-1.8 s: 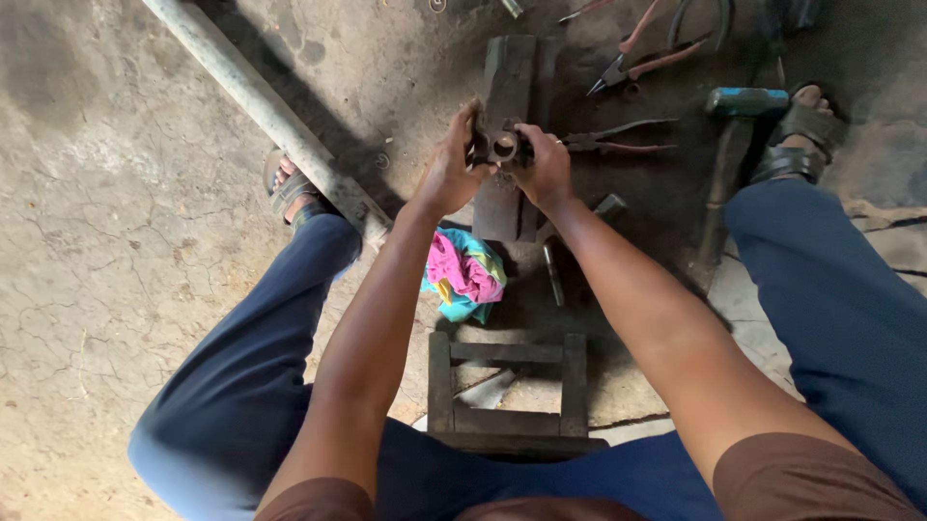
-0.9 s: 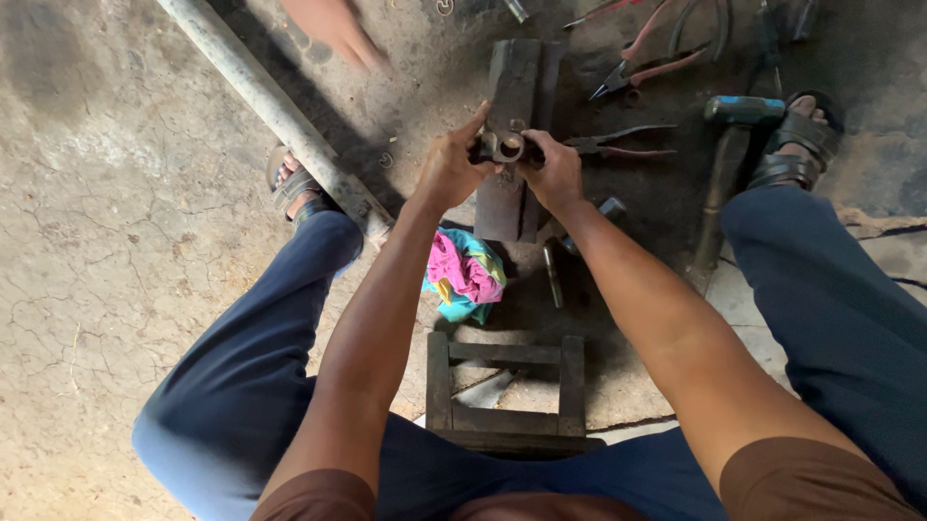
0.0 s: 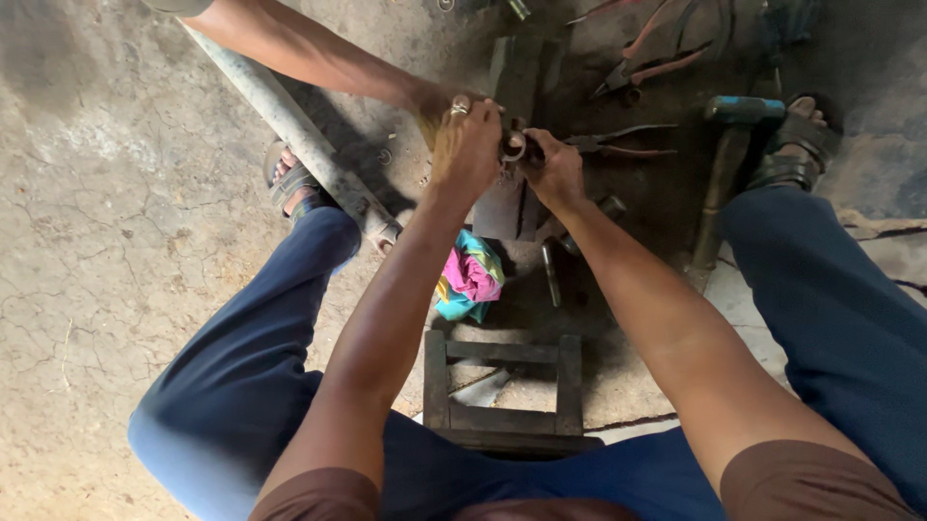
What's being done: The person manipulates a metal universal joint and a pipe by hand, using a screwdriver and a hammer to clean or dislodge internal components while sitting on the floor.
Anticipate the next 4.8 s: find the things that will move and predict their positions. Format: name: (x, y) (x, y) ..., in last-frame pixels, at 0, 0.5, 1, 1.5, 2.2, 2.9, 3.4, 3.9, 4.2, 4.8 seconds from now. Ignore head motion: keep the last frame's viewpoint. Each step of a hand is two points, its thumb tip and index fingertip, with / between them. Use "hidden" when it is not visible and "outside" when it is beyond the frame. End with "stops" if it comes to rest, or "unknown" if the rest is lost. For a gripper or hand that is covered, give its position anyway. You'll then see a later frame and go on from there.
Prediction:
metal universal joint yoke: (510, 146) (508, 138) (522, 132) (516, 119) (516, 119) (516, 119) hidden hidden hidden hidden
steel punch rod: (550, 275) (550, 275) (557, 249) (559, 178) (492, 136) (494, 118) (500, 165) (476, 183) (475, 149) (512, 107)
blue-headed hammer: (729, 152) (729, 152) (729, 152) (729, 152) (729, 152) (732, 126) (734, 212) (659, 191) (740, 89) (747, 116)
left hand: (488, 146)/(493, 102) (500, 155)/(497, 93) (495, 151)/(504, 93) (538, 166)/(530, 146) (506, 112)/(493, 92) (501, 119)/(495, 97) (528, 109)/(527, 95) (532, 111)/(525, 93) (504, 125)/(509, 103) (518, 109)/(519, 87)
right hand: (516, 159)/(524, 128) (555, 181)/(568, 164) (550, 265)/(568, 259) (537, 194)/(556, 169) (685, 204)/(717, 196) (681, 190)/(732, 174) (710, 198)/(731, 198) (677, 195)/(757, 148) (714, 127)/(763, 107) (610, 240)/(638, 220)

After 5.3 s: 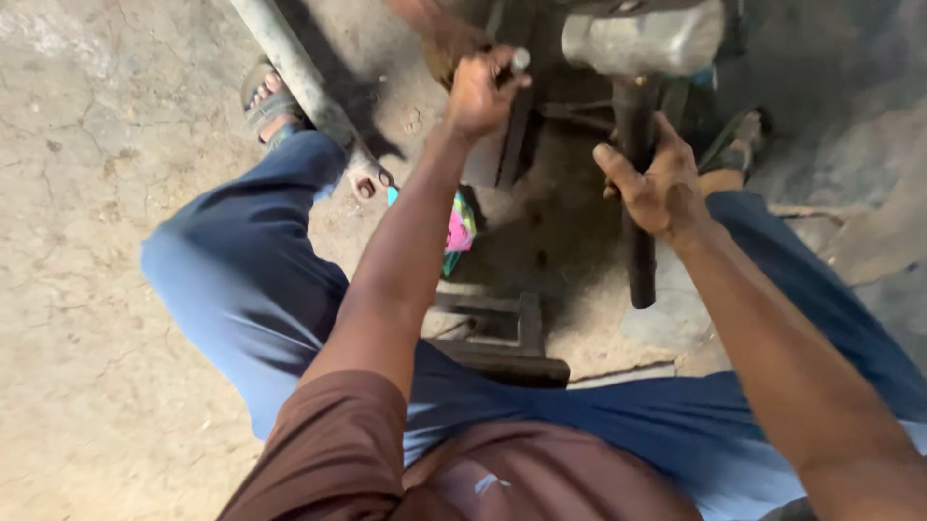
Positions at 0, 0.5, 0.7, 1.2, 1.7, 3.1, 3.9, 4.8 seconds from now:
steel punch rod: (516, 62) (510, 90) (512, 93) (549, 79) (527, 74) (524, 64) (475, 216) (475, 216)
steel sledge hammer with dark handle: (637, 94) (564, 110) (563, 110) (593, 115) (621, 120) (643, 143) (591, 187) (595, 181)
short metal socket: hidden hidden hidden hidden hidden hidden (496, 87) (515, 81)
left hand: (526, 78)/(524, 59) (527, 97)/(531, 71) (518, 104)/(527, 83) (545, 95)/(546, 77) (525, 90)/(535, 74) (532, 72)/(531, 53) (496, 212)/(481, 196) (444, 90)/(421, 74)
right hand: (602, 152)/(620, 141) (578, 159)/(610, 132) (584, 169)/(619, 149) (582, 192)/(609, 181) (627, 190)/(646, 165) (629, 187)/(654, 187) (589, 203)/(604, 196) (507, 112)/(521, 61)

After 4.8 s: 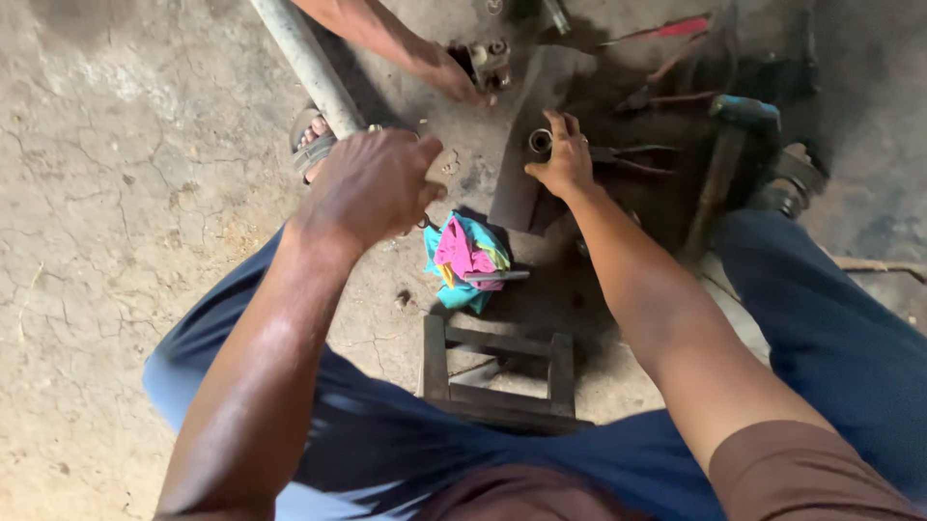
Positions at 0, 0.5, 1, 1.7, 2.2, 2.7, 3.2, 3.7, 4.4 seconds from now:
short metal socket: (540, 142) (587, 190) (660, 171) (662, 175) stops
left hand: (441, 195)/(419, 175) (443, 199)/(427, 168) (453, 206)/(433, 177) (484, 196)/(474, 164) (482, 212)/(471, 183) (477, 215)/(467, 183) (489, 259)/(489, 233) (486, 246)/(477, 225) (475, 238)/(464, 211)
right hand: (532, 169)/(549, 118) (583, 160)/(587, 174) (637, 187)/(668, 183) (589, 277)/(593, 223) (579, 303)/(576, 245) (579, 304)/(573, 252) (578, 306)/(573, 257) stops

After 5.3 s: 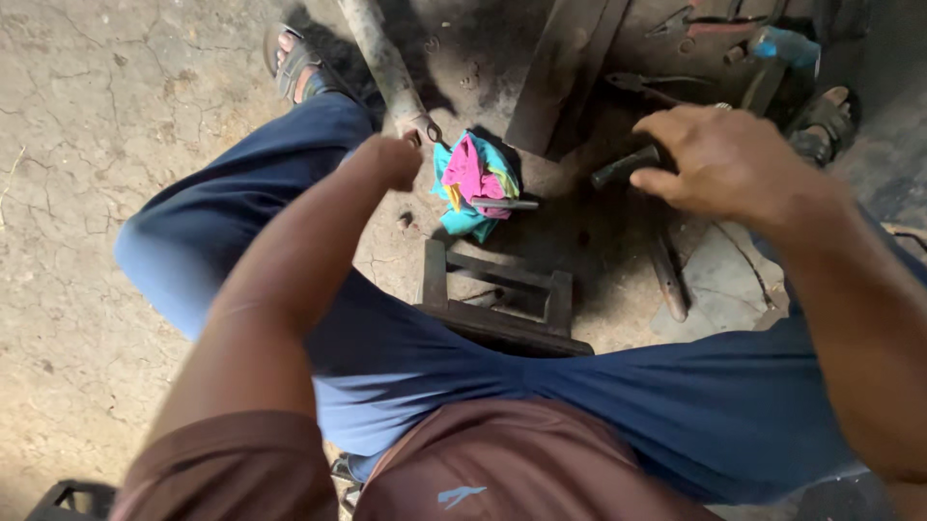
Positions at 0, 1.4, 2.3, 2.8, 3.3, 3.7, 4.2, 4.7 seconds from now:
metal universal joint yoke: hidden hidden hidden (383, 27) (269, 3) outside (587, 83) (616, 153)
red-handled screwdriver: outside outside outside (442, 140) (525, 57) outside outside (715, 82)
left hand: (407, 193)/(402, 179) (526, 228)/(510, 229) unknown
right hand: (633, 184)/(641, 126) (663, 44)/(666, 10) outside (442, 156)/(441, 149) (543, 102)/(544, 82) (774, 66)/outside (685, 53)/(693, 33) (653, 99)/(663, 63)

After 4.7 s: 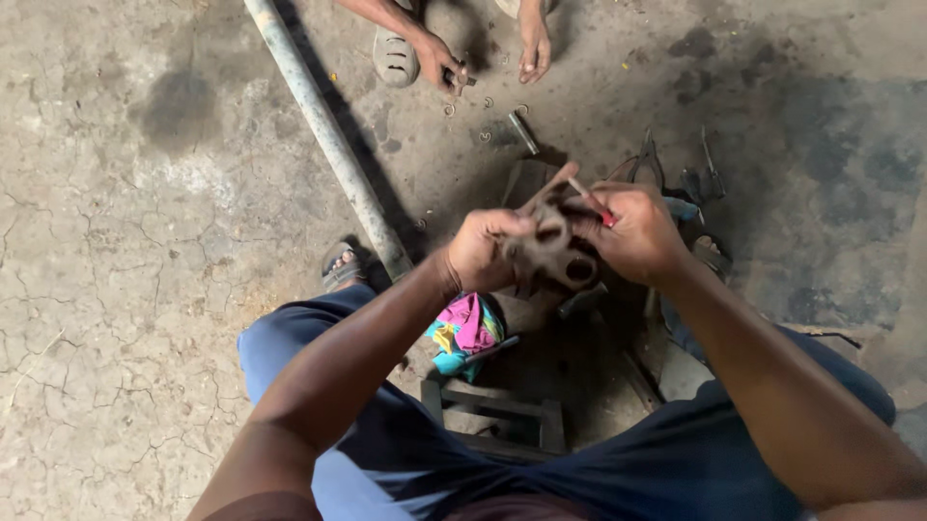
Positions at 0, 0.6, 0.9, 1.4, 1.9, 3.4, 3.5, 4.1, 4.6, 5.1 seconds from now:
metal universal joint yoke: (555, 243) (461, 151) (482, 158) (488, 188) (494, 164) (497, 115) (497, 119) (483, 158) (509, 209) (496, 198)
red-handled screwdriver: (595, 205) (520, 217) (533, 214) (535, 230) (527, 197) (535, 140) (543, 144) (542, 186) (543, 262) (533, 245)
left hand: (523, 211)/(571, 196) (429, 123)/(451, 98) (467, 135)/(491, 97) (490, 170)/(516, 140) (467, 147)/(487, 148) (478, 103)/(479, 90) (477, 106)/(480, 97) (484, 120)/(497, 118) (505, 256)/(530, 192) (519, 219)/(500, 175)
right hand: (567, 215)/(569, 200) (555, 264)/(541, 218) (565, 244)/(560, 214) (571, 253)/(567, 232) (549, 227)/(548, 206) (545, 191)/(539, 149) (555, 188)/(546, 147) (579, 225)/(558, 191) (565, 279)/(540, 256) (565, 263)/(551, 246)

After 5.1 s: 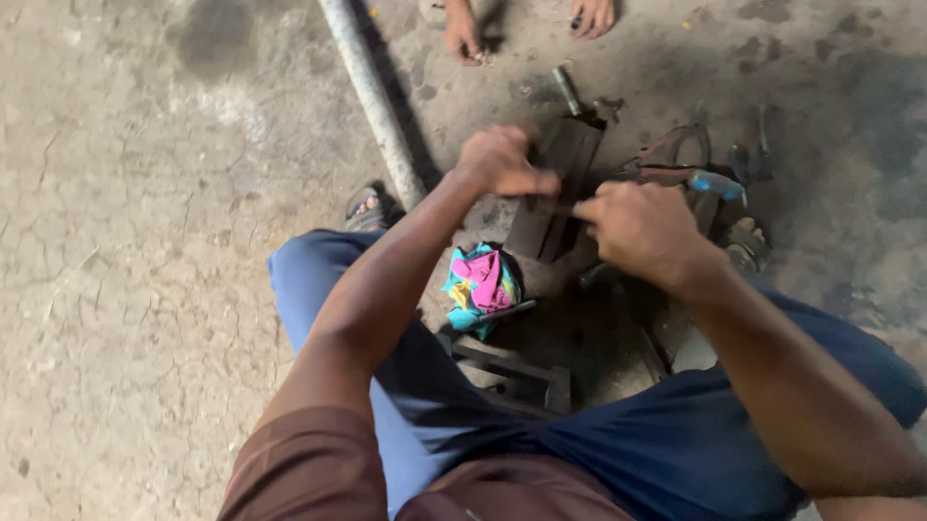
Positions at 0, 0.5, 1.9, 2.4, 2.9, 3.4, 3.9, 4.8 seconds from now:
metal universal joint yoke: (533, 162) (600, 116) (548, 76) (573, 94) (558, 106) (547, 198) (564, 230) (560, 107)
red-handled screwdriver: (568, 210) (645, 88) (616, 132) (622, 136) (632, 139) (629, 199) (598, 226) (606, 125)
left hand: (555, 185)/(540, 139) (574, 93)/(568, 116) (586, 106)/(567, 74) (594, 134)/(576, 92) (561, 151)/(565, 125) (517, 229)/(527, 197) (538, 244)/(536, 214) (574, 140)/(559, 126)
right hand: (599, 231)/(586, 213) (605, 131)/(603, 129) (634, 156)/(615, 121) (635, 154)/(619, 125) (662, 165)/(636, 128) (677, 214)/(648, 195) (637, 236)/(610, 224) (621, 176)/(611, 141)

